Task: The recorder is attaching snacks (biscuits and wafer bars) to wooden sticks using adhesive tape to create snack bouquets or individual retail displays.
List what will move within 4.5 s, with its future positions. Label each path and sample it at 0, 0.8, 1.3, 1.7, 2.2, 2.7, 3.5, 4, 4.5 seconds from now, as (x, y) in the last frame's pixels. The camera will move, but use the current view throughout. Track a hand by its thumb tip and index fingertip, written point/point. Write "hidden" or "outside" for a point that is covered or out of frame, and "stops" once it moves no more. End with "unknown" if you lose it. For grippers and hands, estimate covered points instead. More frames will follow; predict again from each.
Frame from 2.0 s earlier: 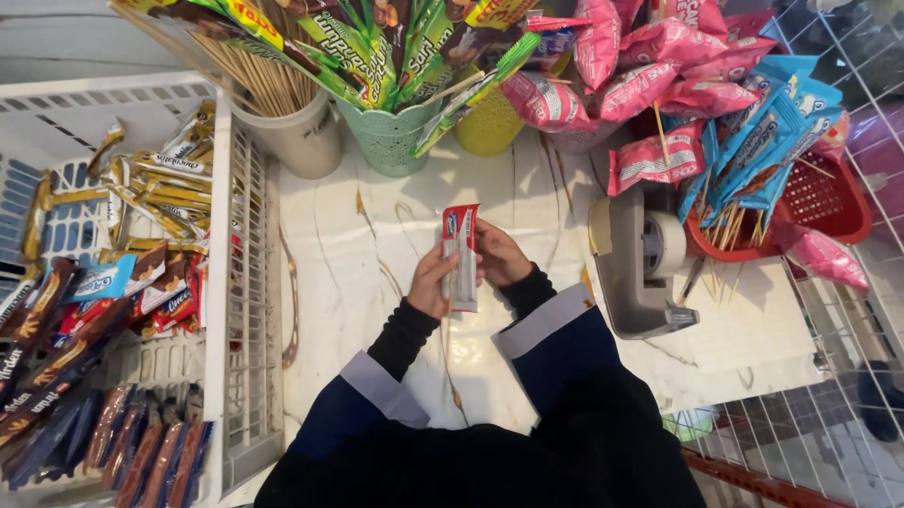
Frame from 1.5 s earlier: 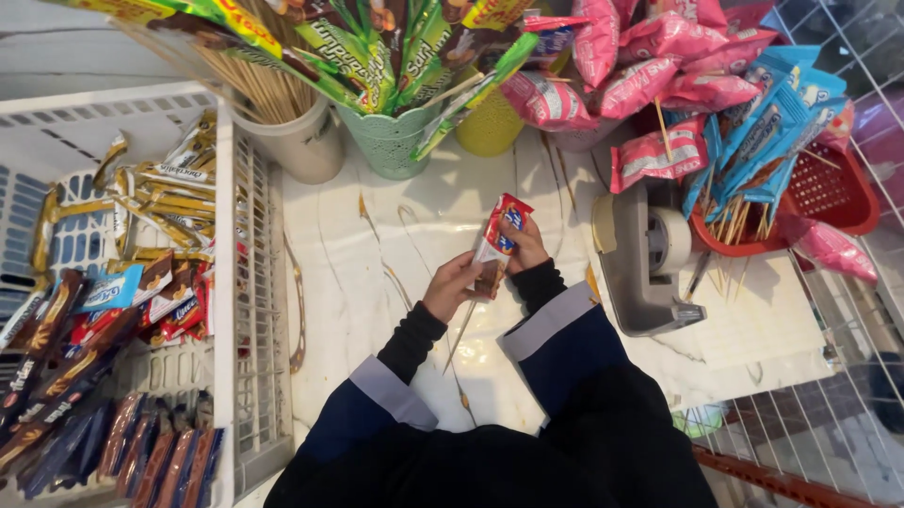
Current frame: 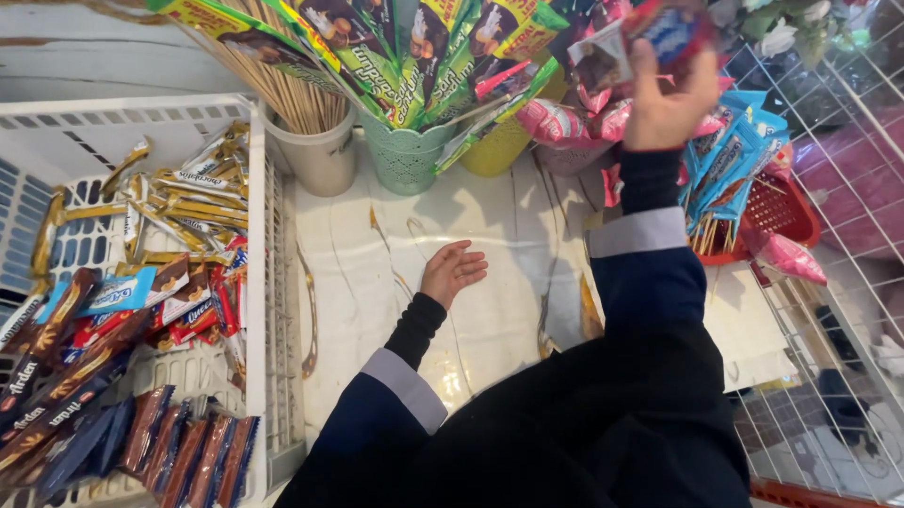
red Mary Queen snack packet on a stick: (643, 45) (582, 61) stops
red Mary Queen snack packet: (188, 309) (188, 309) (188, 309) (188, 309) (188, 309) (283, 293) (429, 268) (461, 276) (465, 277)
left hand: (457, 250)/(470, 245) (454, 253)/(462, 242) (416, 288)/(425, 273) (196, 380)/(209, 368) (183, 298)/(181, 283) (197, 265)/(195, 270) (411, 282)/(411, 272) (429, 294)/(424, 291) (416, 273)/(434, 265)
right hand: (654, 39)/(688, 20) (473, 251)/(470, 244) (462, 253)/(460, 250) (465, 246)/(463, 243) (471, 248)/(468, 245) (471, 250)/(468, 248) (484, 255)/(471, 253) (487, 269)/(485, 258) (491, 262)/(488, 254)

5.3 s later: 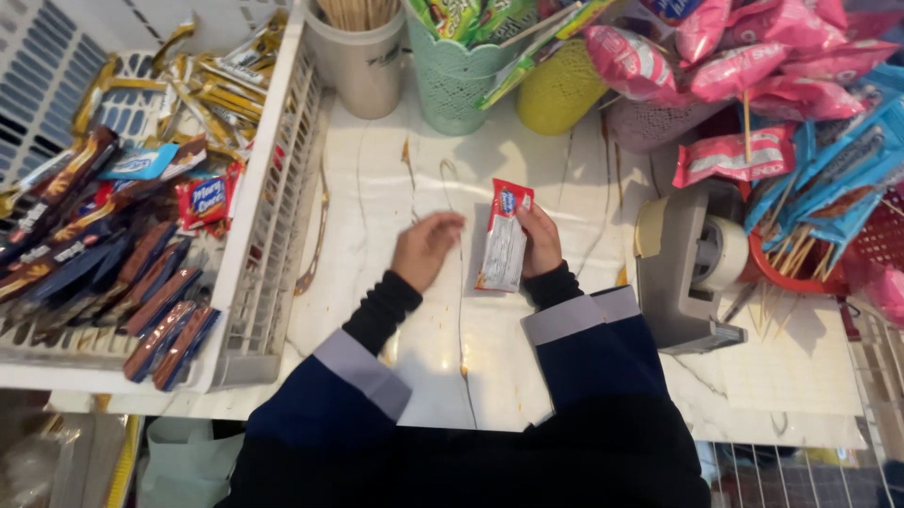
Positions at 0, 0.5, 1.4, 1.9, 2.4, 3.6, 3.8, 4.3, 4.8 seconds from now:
thin wooden skewer: hidden hidden hidden hidden (262, 18) (486, 313) (493, 312) stops
left hand: (454, 232)/(460, 221) (327, 15)/outside outside outside outside (520, 259)/(509, 223) (513, 252)/(511, 222) (511, 248)/(510, 213) (509, 247)/(509, 213)

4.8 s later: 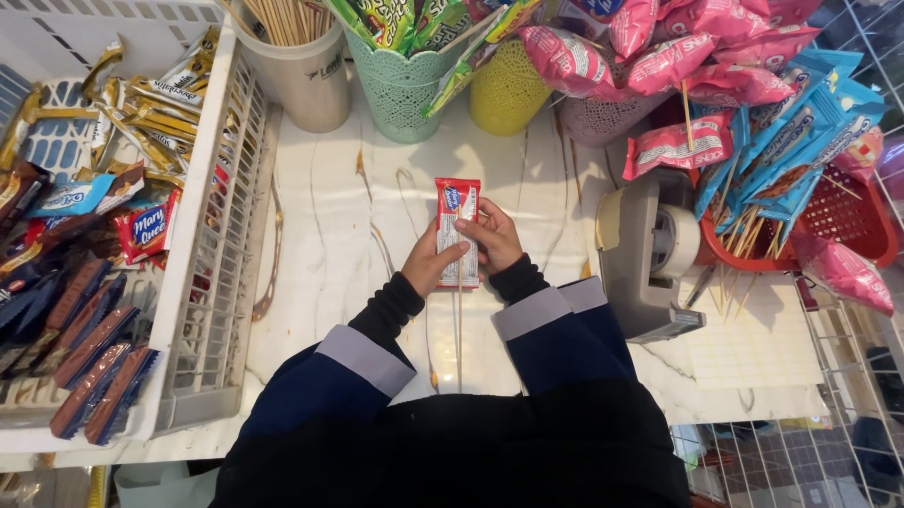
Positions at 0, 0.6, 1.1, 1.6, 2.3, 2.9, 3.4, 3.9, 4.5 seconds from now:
thin wooden skewer: (459, 308) (459, 308) (459, 309) (459, 307) (458, 304) (447, 291) stops
piece of clear adhesive tape: hidden hidden hidden hidden hidden hidden hidden (702, 299) (665, 343)
right hand: (461, 222)/(459, 202) (460, 223)/(459, 202) (461, 222)/(459, 203) (460, 221)/(458, 204) (460, 223)/(460, 201) (684, 290)/(703, 276) (677, 299)/(677, 308) (709, 306)/(710, 320) (671, 351)/(658, 363)

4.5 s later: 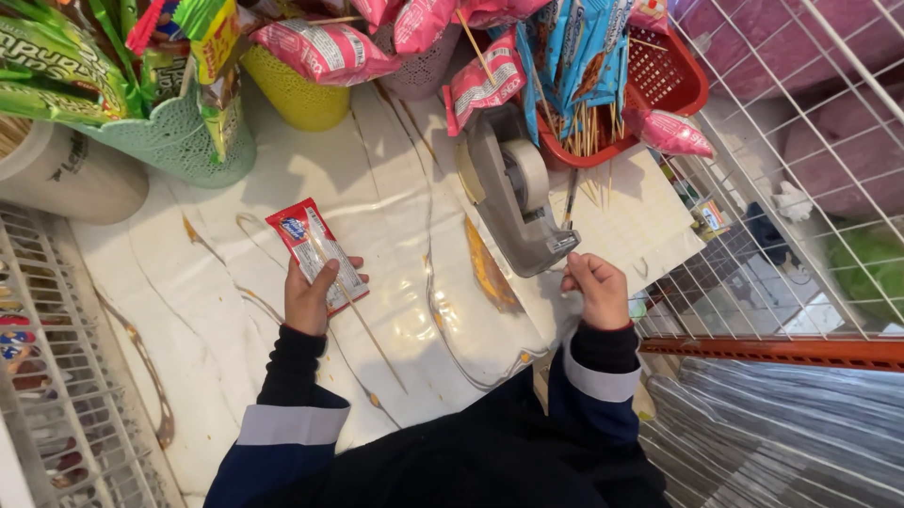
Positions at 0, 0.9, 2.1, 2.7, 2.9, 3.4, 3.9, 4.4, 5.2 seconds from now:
red Mary Queen snack packet: (318, 257) (322, 257) (324, 258) (329, 260) (331, 261) (332, 261) (329, 260) (332, 262) (336, 264)
thin wooden skewer: (357, 315) (362, 316) (362, 319) (368, 323) (370, 322) (373, 321) (370, 318) (374, 322) (383, 323)
piece of clear adhesive tape: (566, 253) (565, 264) (532, 289) (429, 250) (384, 242) (320, 240) (318, 243) (320, 248) (324, 251)
right hand: (574, 257)/(568, 272) (573, 267)/(566, 261) (534, 283)/(538, 282) (430, 250)/(439, 245) (383, 245)/(392, 204) (314, 238)/(314, 203) (315, 245)/(311, 217) (317, 249)/(324, 220) (319, 250)/(333, 222)

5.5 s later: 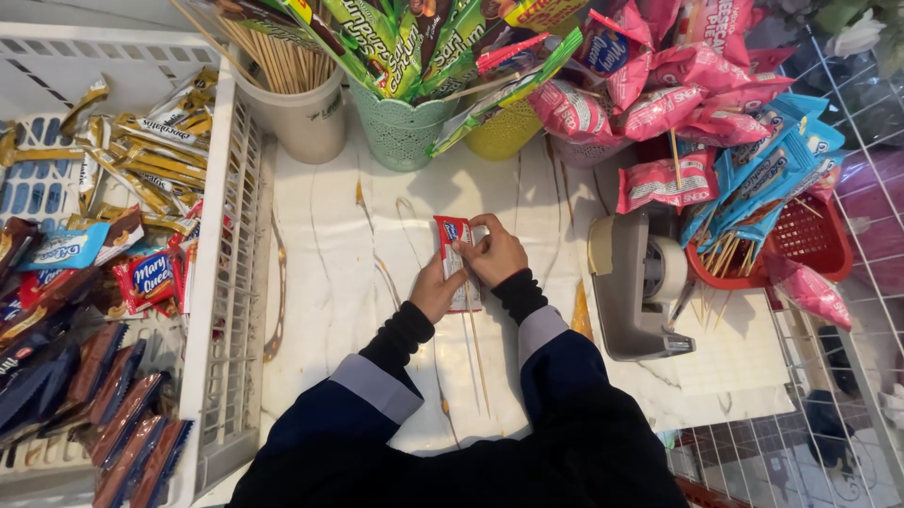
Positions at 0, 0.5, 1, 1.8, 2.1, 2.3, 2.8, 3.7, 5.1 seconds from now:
red Mary Queen snack packet: (458, 262) (461, 267) (455, 256) (467, 262) (467, 251) (467, 250) (470, 244) (469, 238) outside
thin wooden skewer: (473, 330) (476, 336) (469, 324) (445, 324) (436, 311) (436, 310) (436, 307) (434, 303) hidden
left hand: (466, 271)/(464, 250) (469, 272)/(465, 250) (461, 264)/(463, 240) (456, 257)/(479, 268) (457, 257)/(481, 254) (458, 259)/(481, 251) (454, 253)/(482, 253) (450, 251)/(478, 254) (451, 248)/(470, 243)
right hand: (454, 245)/(474, 228) (451, 243)/(471, 228) (458, 239)/(464, 238) (480, 240)/(462, 224) (488, 226)/(480, 221) (488, 224)/(478, 220) (486, 224)/(479, 220) (484, 220)/(476, 215) outside

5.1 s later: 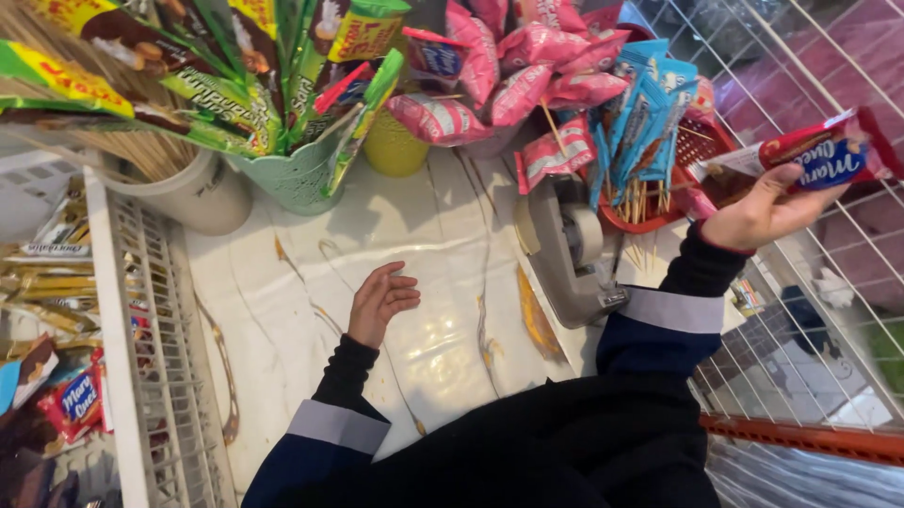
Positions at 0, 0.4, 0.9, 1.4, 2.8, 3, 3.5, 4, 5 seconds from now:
red Mary Queen snack packet: (798, 162) (701, 139) (644, 153) (595, 186) stops
red Mary Queen snack packet: (76, 402) (76, 402) (76, 402) (76, 402) (104, 336) (92, 347) outside (316, 361) (326, 324)
left hand: (382, 275)/(401, 264) (385, 276)/(403, 265) (386, 278)/(403, 269) (385, 277)/(400, 265) (115, 389)/(102, 342) (65, 378)/(74, 349) outside (302, 303)/(308, 295) (299, 271)/(301, 257)
right hand: (789, 163)/(837, 145) (672, 161)/(718, 145) (636, 176)/(681, 140) (418, 282)/(407, 257) (368, 277)/(361, 252) (368, 278)/(360, 253) (370, 277)/(363, 252) (372, 283)/(365, 259) (366, 341)/(347, 320)

